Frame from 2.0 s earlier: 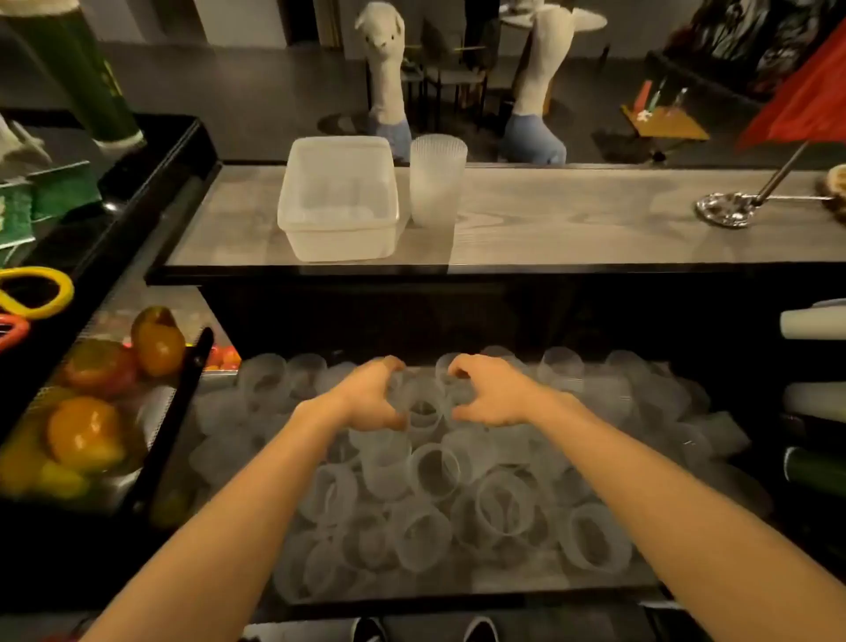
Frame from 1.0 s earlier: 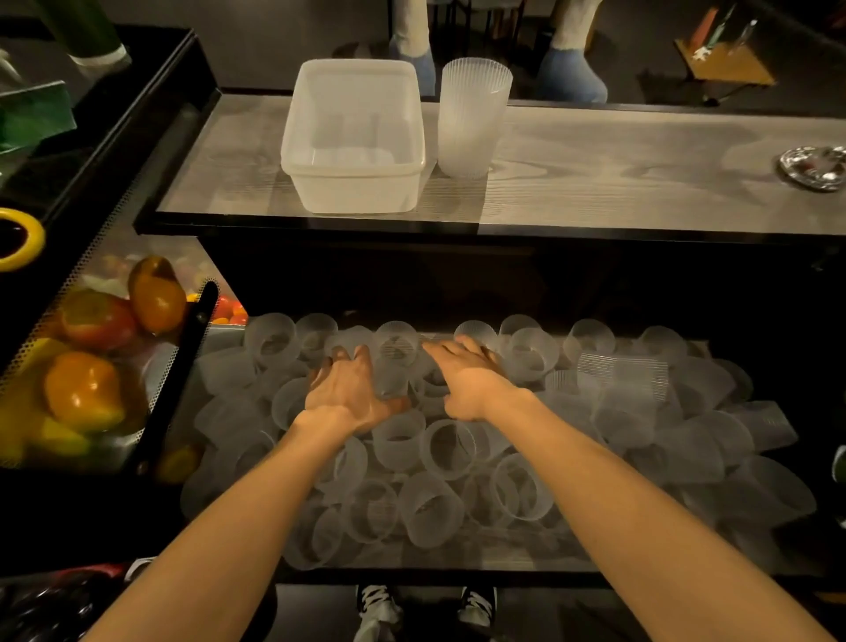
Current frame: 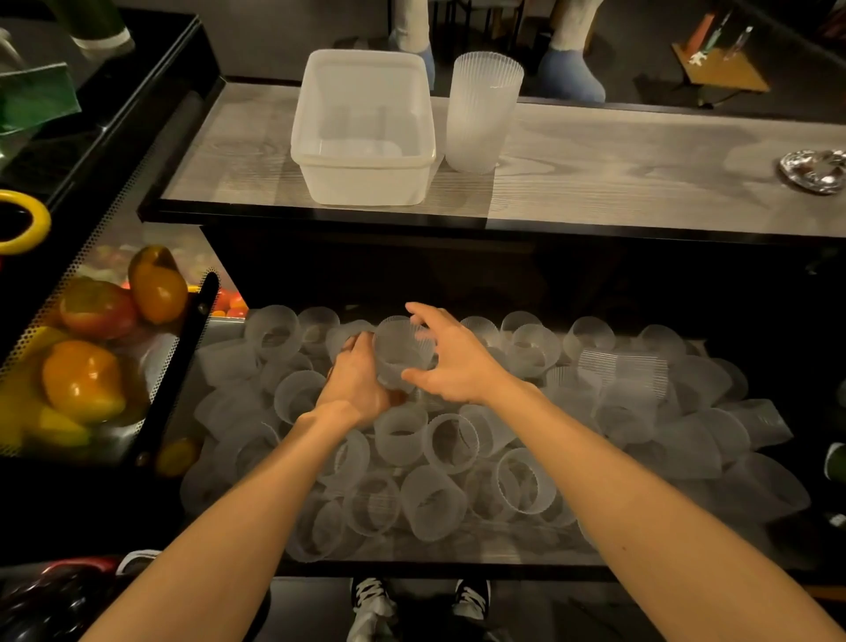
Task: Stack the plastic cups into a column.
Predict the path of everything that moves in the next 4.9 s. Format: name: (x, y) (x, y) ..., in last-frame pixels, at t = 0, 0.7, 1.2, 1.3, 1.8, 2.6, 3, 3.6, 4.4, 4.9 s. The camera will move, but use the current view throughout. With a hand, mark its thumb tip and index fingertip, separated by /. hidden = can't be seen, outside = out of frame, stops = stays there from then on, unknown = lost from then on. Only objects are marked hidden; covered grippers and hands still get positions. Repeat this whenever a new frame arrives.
translucent ribbed plastic cup: (402, 348) (395, 358) (399, 358) (399, 358) (398, 354) (395, 380) stops
translucent ribbed plastic cup: (402, 434) (402, 434) (402, 434) (402, 434) (402, 434) (402, 434) (396, 415) (399, 359) hidden hidden
left hand: (409, 396)/(383, 346) (410, 390)/(384, 336) (400, 389)/(390, 341) (399, 389)/(394, 345) (397, 384)/(386, 334) (387, 387)/(374, 387) (367, 391)/(371, 397) (395, 377)/(385, 344) (338, 338)/(332, 330) (331, 334)/(327, 312)
right hand: (403, 373)/(409, 304) (414, 383)/(412, 332) (412, 385)/(410, 354) (411, 385)/(409, 354) (413, 379)/(412, 338) (430, 406)/(419, 406) (429, 396)/(414, 393) (426, 376)/(415, 341) (387, 362)/(380, 321) (370, 352)/(366, 317)

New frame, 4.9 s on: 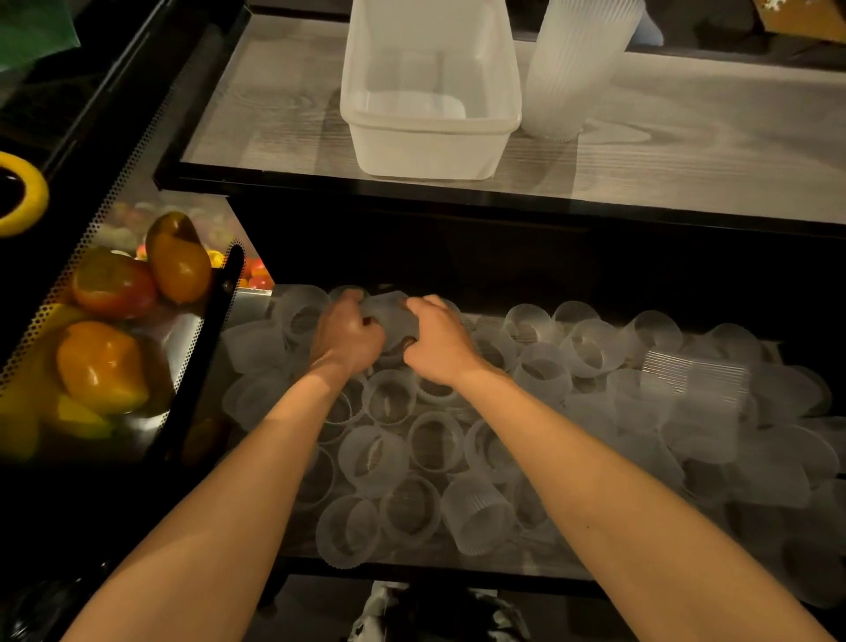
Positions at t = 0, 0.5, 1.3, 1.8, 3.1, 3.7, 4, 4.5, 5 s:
translucent ribbed plastic cup: (390, 322) (441, 328) (442, 359) hidden hidden hidden hidden hidden hidden
translucent ribbed plastic cup: (542, 372) (542, 372) (542, 372) (533, 375) (451, 349) hidden hidden hidden hidden
left hand: (370, 323)/(365, 297) (412, 314)/(422, 302) (414, 352)/(425, 336) (485, 347)/(493, 339) (418, 340)/(434, 321) (444, 392)/(442, 388) (436, 433)/(437, 412) (449, 438)/(450, 440) (453, 445)/(459, 447)
right hand: (412, 345)/(408, 304) (459, 360)/(456, 307) (466, 392)/(461, 340) (561, 366)/(549, 367) (476, 370)/(473, 350) (501, 419)/(486, 398) (515, 405)/(495, 388) (520, 425)/(504, 412) (528, 428)/(514, 427)

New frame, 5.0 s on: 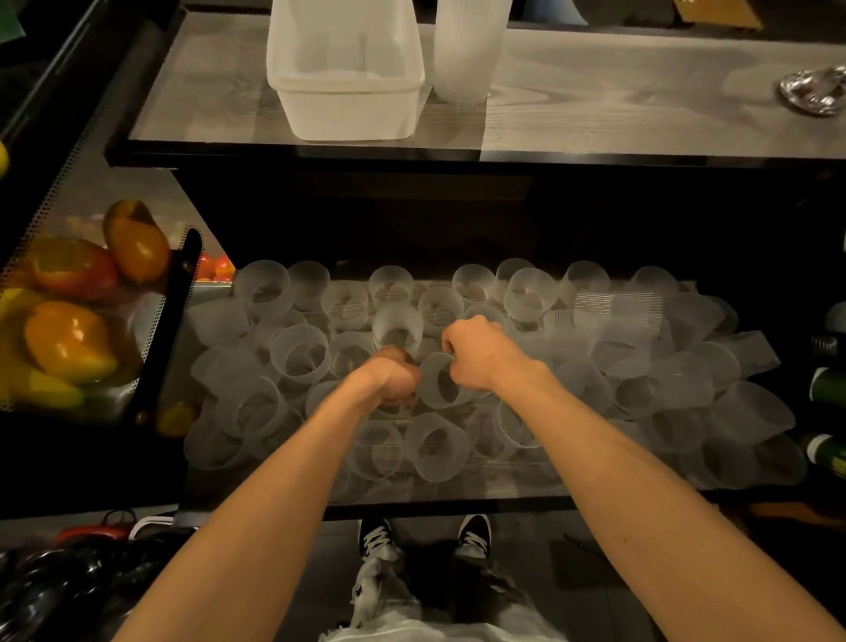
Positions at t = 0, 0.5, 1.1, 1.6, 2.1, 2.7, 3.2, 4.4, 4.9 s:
translucent ribbed plastic cup: (443, 380) (412, 311) (395, 309) (398, 322) hidden hidden hidden hidden hidden
translucent ribbed plastic cup: (482, 372) (482, 372) (482, 372) (482, 372) (482, 372) (486, 350) (413, 308) hidden hidden
left hand: (409, 386)/(416, 390) (381, 298)/(395, 289) (363, 305)/(375, 285) (380, 319)/(372, 296) (453, 352)/(452, 342) (454, 339)/(463, 323) (387, 296)/(402, 289) (385, 320)/(383, 289) (541, 379)/(524, 323)
right hand: (473, 361)/(461, 363) (453, 296)/(434, 287) (422, 315)/(415, 287) (427, 323)/(417, 293) (514, 331)/(498, 339) (511, 336)/(500, 323) (446, 304)/(429, 293) (449, 337)/(441, 321) (576, 357)/(559, 360)

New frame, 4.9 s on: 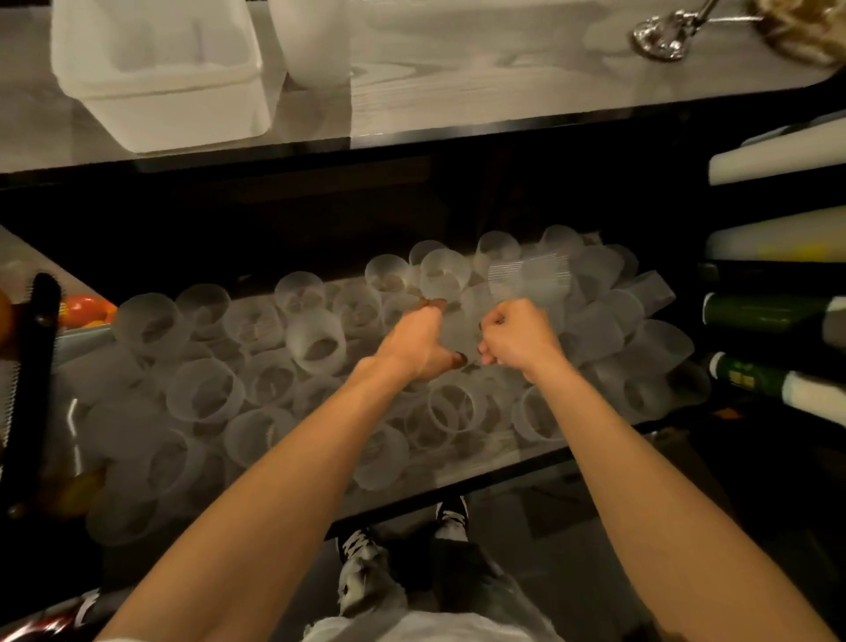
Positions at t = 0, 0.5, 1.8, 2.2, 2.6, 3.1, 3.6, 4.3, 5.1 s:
translucent ribbed plastic cup: (461, 331) (464, 337) (305, 322) (316, 329) hidden hidden hidden hidden hidden
translucent ribbed plastic cup: hidden hidden hidden hidden hidden (539, 310) (548, 313) (405, 266) (319, 321)
left hand: (466, 361)/(442, 306) (456, 344)/(446, 302) (310, 355)/(288, 308) (312, 362)/(295, 313) (376, 302)/(381, 272) (499, 321)/(509, 298) (515, 317)/(527, 290) (391, 271)/(382, 236) (289, 330)/(294, 301)
right hand: (494, 332)/(479, 338) (493, 341)/(484, 338) (330, 347)/(330, 315) (333, 357)/(329, 303) (429, 295)/(422, 287) (584, 315)/(570, 305) (584, 316)/(569, 299) (425, 284)/(423, 253) (349, 342)/(341, 321)

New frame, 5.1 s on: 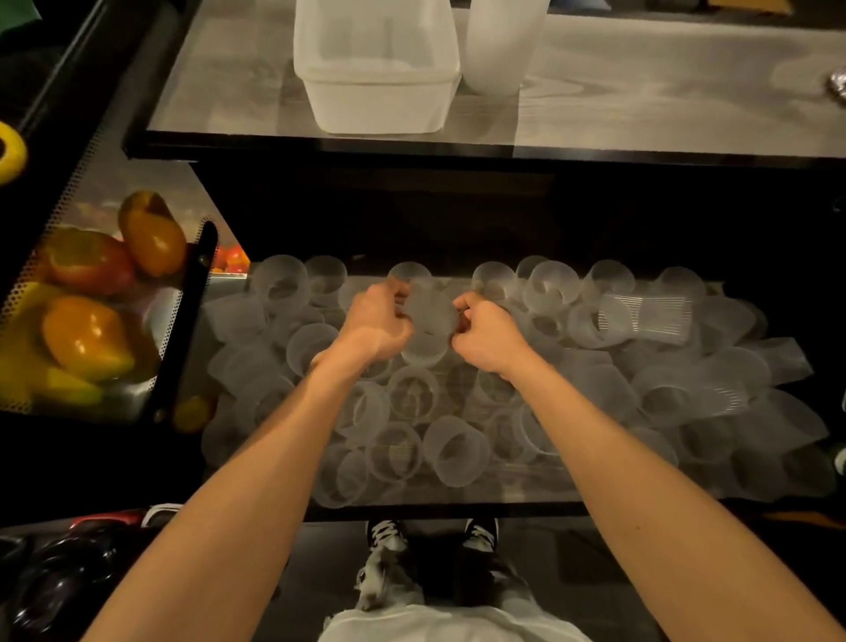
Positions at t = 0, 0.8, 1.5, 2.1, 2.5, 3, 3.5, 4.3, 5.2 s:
translucent ribbed plastic cup: (424, 344) (424, 344) (424, 344) (424, 344) (424, 344) (424, 344) (424, 344) (424, 344) (470, 291)
translucent ribbed plastic cup: (582, 371) (582, 371) (582, 371) (592, 383) (588, 384) (588, 382) (556, 319) (424, 304) (470, 279)
left hand: (402, 315)/(410, 289) (399, 315)/(405, 278) (586, 373)/(576, 387) (604, 363)/(592, 375) (594, 374)/(582, 381) (600, 363)/(596, 373) (572, 302)/(559, 293) (422, 329)/(408, 281) (466, 315)/(455, 263)
right hand: (453, 339)/(449, 317) (473, 342)/(468, 296) (649, 373)/(634, 372) (647, 379)/(636, 385) (639, 392)/(632, 398) (642, 386)/(637, 389) (610, 301)/(604, 318) (448, 328)/(445, 294) (478, 317)/(486, 272)

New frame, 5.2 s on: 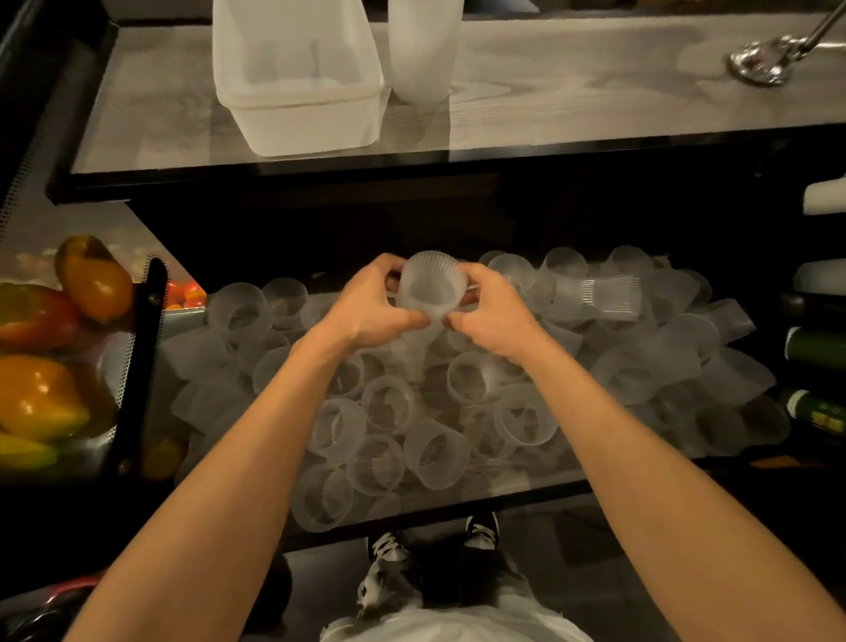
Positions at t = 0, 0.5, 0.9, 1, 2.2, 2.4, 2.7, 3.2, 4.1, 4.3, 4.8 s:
translucent ribbed plastic cup: (431, 294) (540, 337) (552, 386) (547, 389) (481, 347) (479, 344) (491, 331) (479, 360) (485, 310) (484, 305) (486, 312)
translucent ribbed plastic cup: (432, 282) (547, 324) (559, 372) (554, 377) (484, 338) (482, 337) (493, 323) (481, 353) (487, 302) (486, 297) (488, 305)
left hand: (429, 318)/(412, 268) (525, 380)/(543, 300) (533, 423)/(557, 348) (530, 428)/(554, 353) (465, 378)/(473, 312) (467, 376)/(473, 311) (477, 370)/(486, 306) (471, 393)/(478, 330) (478, 339)/(480, 279) stops
right hand: (441, 319)/(443, 274) (539, 370)/(544, 309) (551, 420)/(561, 357) (548, 421)/(559, 360) (477, 380)/(492, 328) (478, 377)/(491, 326) (489, 365)/(504, 312) (478, 391)/(489, 339) (482, 340)/(495, 286) (483, 337)/(497, 282) (481, 344)/(497, 289)

